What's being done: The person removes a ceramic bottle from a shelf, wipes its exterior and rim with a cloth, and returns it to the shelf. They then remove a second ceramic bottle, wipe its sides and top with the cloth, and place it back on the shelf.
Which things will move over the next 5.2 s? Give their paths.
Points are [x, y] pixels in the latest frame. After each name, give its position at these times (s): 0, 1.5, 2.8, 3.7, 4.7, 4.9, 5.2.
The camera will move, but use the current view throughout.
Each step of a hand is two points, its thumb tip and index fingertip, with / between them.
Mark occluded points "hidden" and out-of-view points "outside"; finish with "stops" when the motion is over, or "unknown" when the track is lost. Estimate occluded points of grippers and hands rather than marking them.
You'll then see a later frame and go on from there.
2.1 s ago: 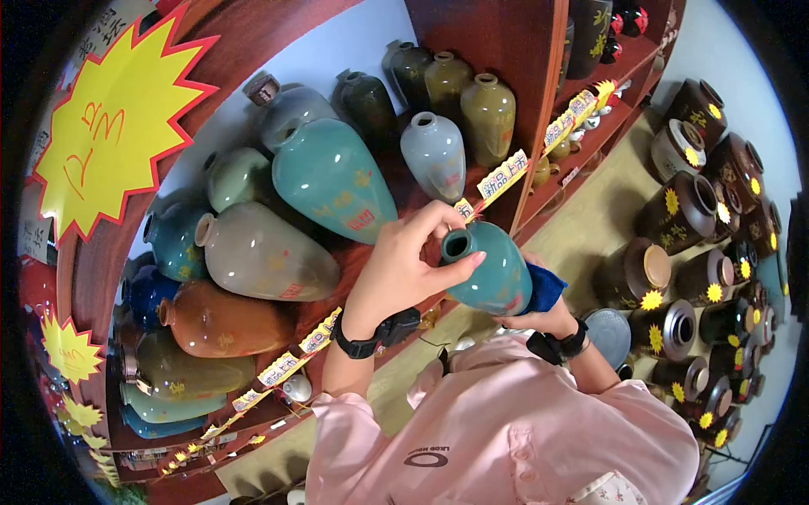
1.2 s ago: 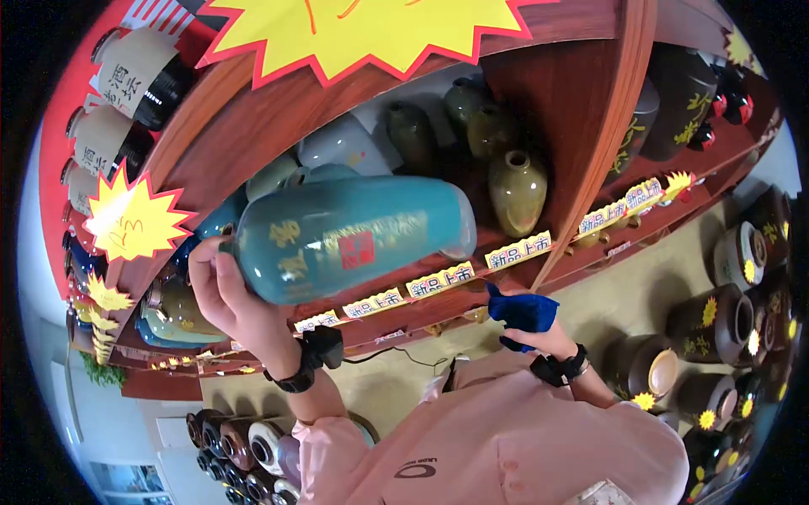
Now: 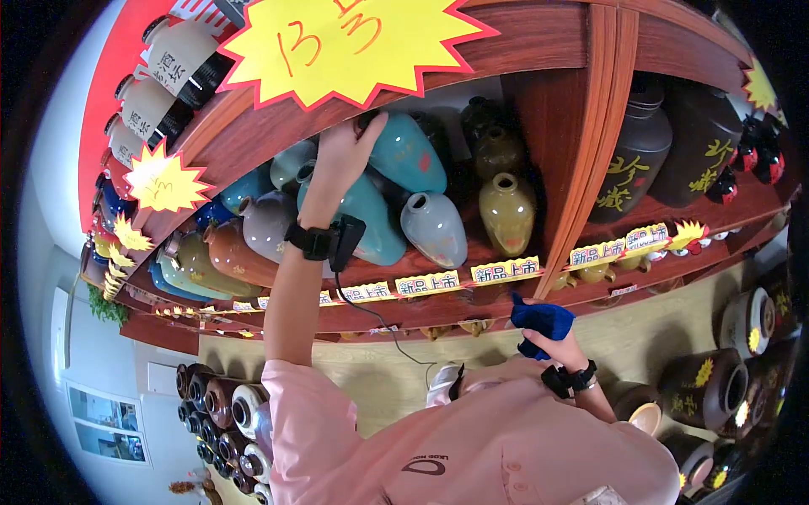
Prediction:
small teal ceramic bottle: [404, 154] [422, 176] stops
dark gray-green ceramic bottle: [435, 136] [435, 136] [426, 138] [412, 118] [374, 161] [382, 212] [432, 300]
blue cloth: [541, 324] [537, 317] [547, 326] [515, 333] [483, 305] [475, 303] [477, 335]
left hand: [385, 119]/[365, 122] [414, 162]/[411, 142] [396, 80]/[386, 77] [346, 80]/[345, 74] [286, 189]/[281, 185] [272, 247]/[277, 239] [309, 301]/[316, 281]
right hand: [526, 330]/[526, 309] [521, 323]/[520, 307] [531, 328]/[533, 311] [500, 341]/[497, 320] [485, 311]/[476, 277] [496, 308]/[474, 268] [511, 314]/[486, 259]

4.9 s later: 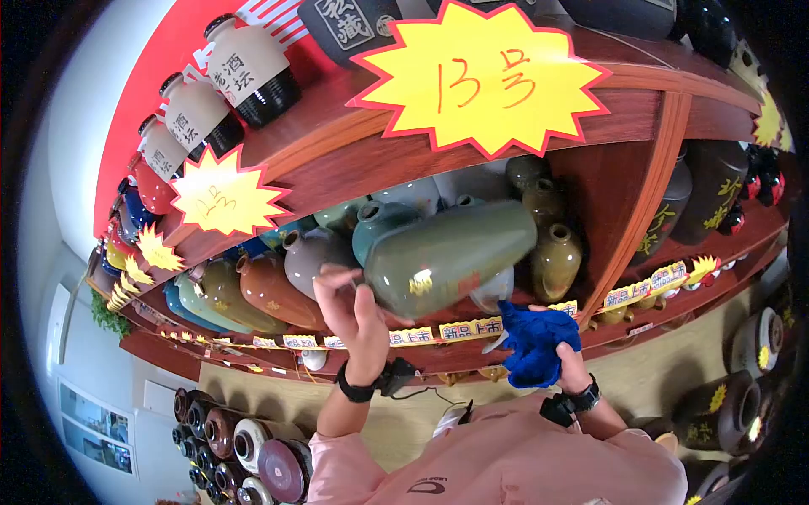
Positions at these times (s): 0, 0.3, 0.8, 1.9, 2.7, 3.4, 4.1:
dark gray-green ceramic bottle: [447, 258] [481, 340] [520, 359] [487, 376] [482, 409] [482, 414] [478, 389]
blue cloth: [538, 343] [544, 372] [530, 409] [543, 407] [472, 420] [483, 412] [483, 417]
left hand: [357, 286]/[357, 278] [396, 344]/[393, 323] [469, 369]/[472, 316] [472, 416]/[481, 348] [482, 443]/[504, 391] [477, 436]/[488, 390] [466, 439]/[478, 368]
right hand: [562, 346]/[533, 312] [579, 349]/[546, 303] [580, 381]/[562, 360] [552, 416]/[587, 376] [462, 425]/[493, 391] [494, 410]/[504, 397] [467, 428]/[515, 397]

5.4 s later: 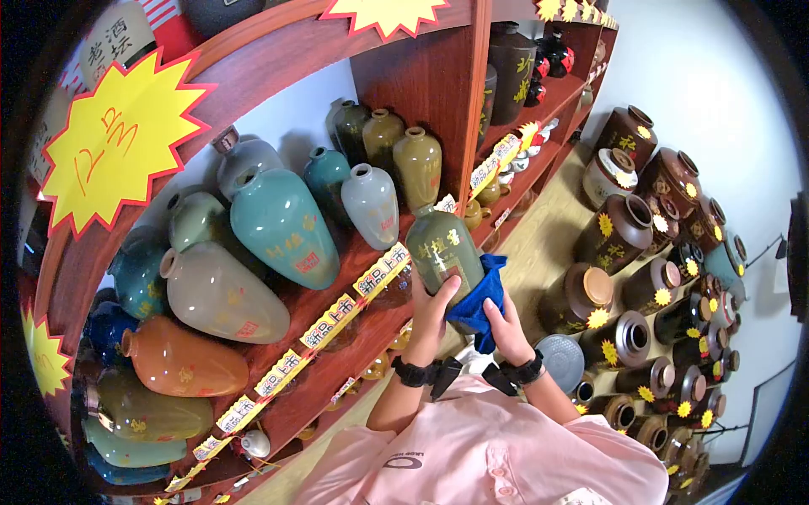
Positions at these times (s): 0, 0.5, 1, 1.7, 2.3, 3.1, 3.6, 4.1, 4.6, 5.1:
dark gray-green ceramic bottle: [444, 255] [463, 274] [475, 299] [465, 275] [443, 280] [464, 272] [485, 296] [486, 286] [459, 271] [478, 261]
blue cloth: [482, 300] [499, 281] [505, 275] [492, 290] [484, 334] [498, 276] [509, 268] [514, 280] [489, 335] [489, 328]
left hand: [457, 278]/[434, 251] [479, 310]/[442, 251] [490, 333]/[468, 265] [490, 318]/[443, 259] [447, 310]/[414, 267] [483, 311]/[446, 258] [494, 327]/[469, 272] [502, 321]/[467, 267] [474, 312]/[434, 264] [488, 300]/[461, 260]
right hand: [484, 300]/[485, 277] [493, 279]/[489, 260] [501, 270]/[496, 256] [486, 295]/[497, 258] [471, 343]/[461, 296] [491, 276]/[494, 247] [511, 257]/[504, 250] [521, 268]/[510, 259] [482, 325]/[475, 297] [481, 326]/[479, 307]

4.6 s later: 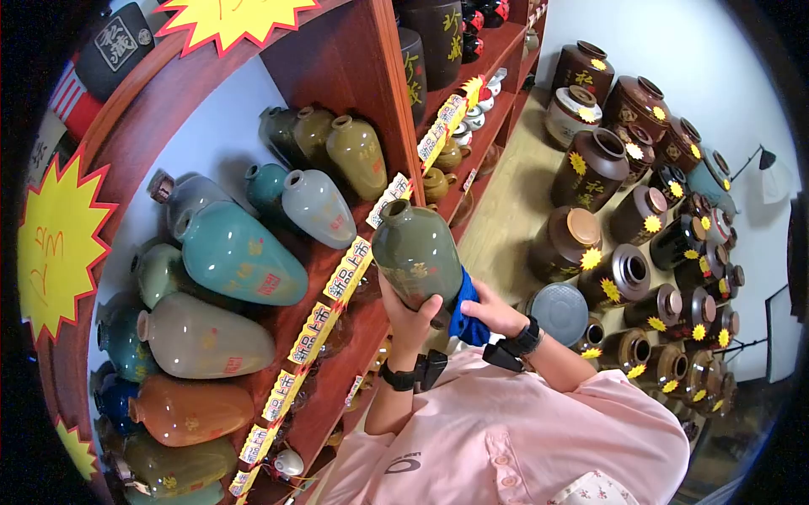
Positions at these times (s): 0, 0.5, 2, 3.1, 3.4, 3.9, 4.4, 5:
dark gray-green ceramic bottle: [416, 256] [435, 240] [451, 270] [440, 256] [459, 266] [467, 298] [456, 281] [434, 267]
blue cloth: [466, 313] [467, 305] [485, 267] [480, 301] [493, 298] [497, 268] [491, 270] [468, 327]
left hand: [440, 297]/[390, 254] [453, 280]/[418, 242] [469, 316]/[424, 253] [470, 295]/[423, 246] [480, 305]/[437, 248] [483, 334]/[457, 264] [482, 323]/[445, 258] [458, 307]/[418, 251]
right hand: [456, 306]/[444, 276] [457, 306]/[453, 284] [486, 255]/[472, 238] [463, 323]/[474, 277] [484, 292]/[483, 261] [486, 274]/[483, 251] [486, 276]/[480, 243] [457, 335]/[452, 275]

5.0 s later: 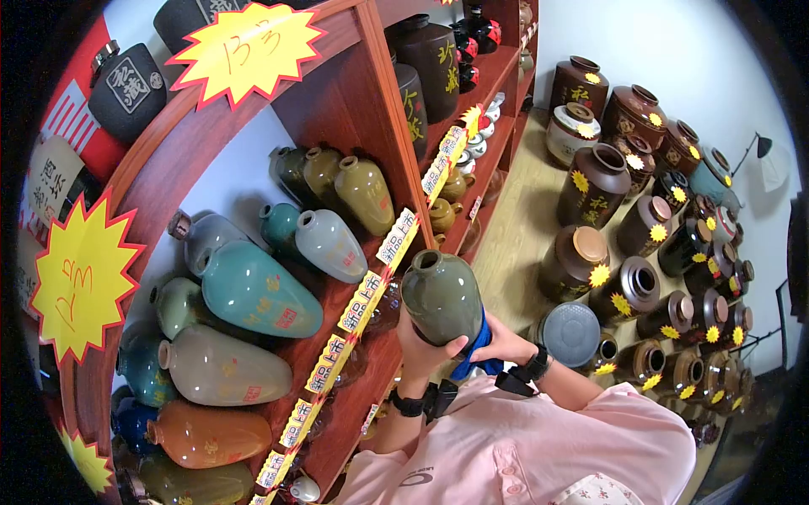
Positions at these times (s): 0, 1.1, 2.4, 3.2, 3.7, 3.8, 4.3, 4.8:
dark gray-green ceramic bottle: [441, 298] [466, 311] [489, 312] [470, 305] [450, 290] [445, 290] [443, 286] [434, 302]
blue cloth: [477, 352] [502, 255] [525, 267] [494, 272] [490, 310] [489, 332] [487, 335] [484, 295]
left hand: [465, 334]/[426, 284] [478, 349]/[444, 296] [497, 356]/[475, 295] [489, 344]/[455, 283] [482, 329]/[429, 282] [481, 332]/[426, 284] [476, 329]/[418, 286] [470, 332]/[423, 292]
right hand: [466, 360]/[459, 304] [503, 265]/[487, 238] [505, 285]/[506, 253] [486, 283]/[478, 244] [484, 308]/[475, 272] [483, 313]/[471, 287] [486, 303]/[466, 298] [488, 276]/[469, 284]

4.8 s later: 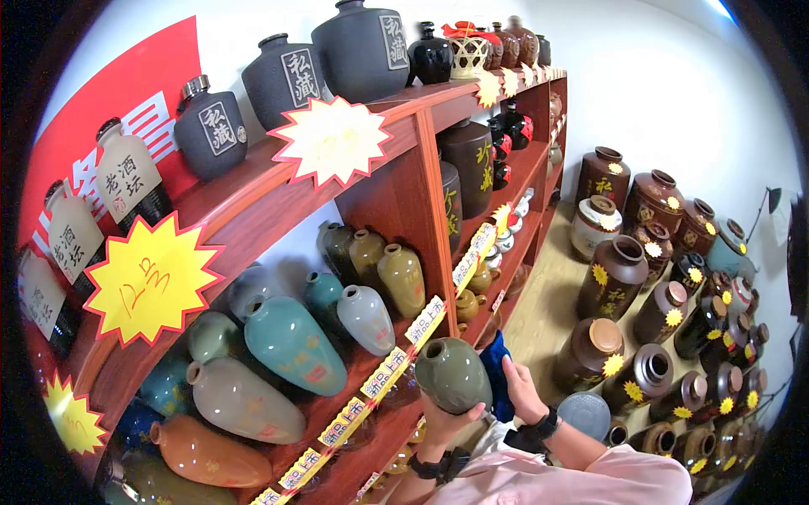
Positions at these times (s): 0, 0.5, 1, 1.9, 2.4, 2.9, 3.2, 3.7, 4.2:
dark gray-green ceramic bottle: [454, 376] [475, 385] [475, 384] [469, 388] [472, 395] [463, 389] [439, 379] [438, 373] [439, 359]
blue cloth: [498, 375] [509, 346] [500, 343] [489, 356] [486, 360] [485, 363] [474, 378] [484, 400] [479, 384]
left hand: [482, 404]/[446, 367] [494, 414]/[458, 367] [495, 409]/[455, 366] [488, 415]/[457, 371] [485, 417]/[456, 374] [486, 418]/[452, 370] [479, 409]/[440, 367] [445, 406]/[418, 375] [459, 399]/[417, 361]
right hand: [503, 358]/[486, 365] [527, 314]/[493, 324] [508, 335]/[512, 308] [488, 361]/[489, 332] [495, 352]/[492, 345] [482, 396]/[481, 341] [467, 411]/[469, 361] [483, 412]/[464, 380] [466, 406]/[476, 364]

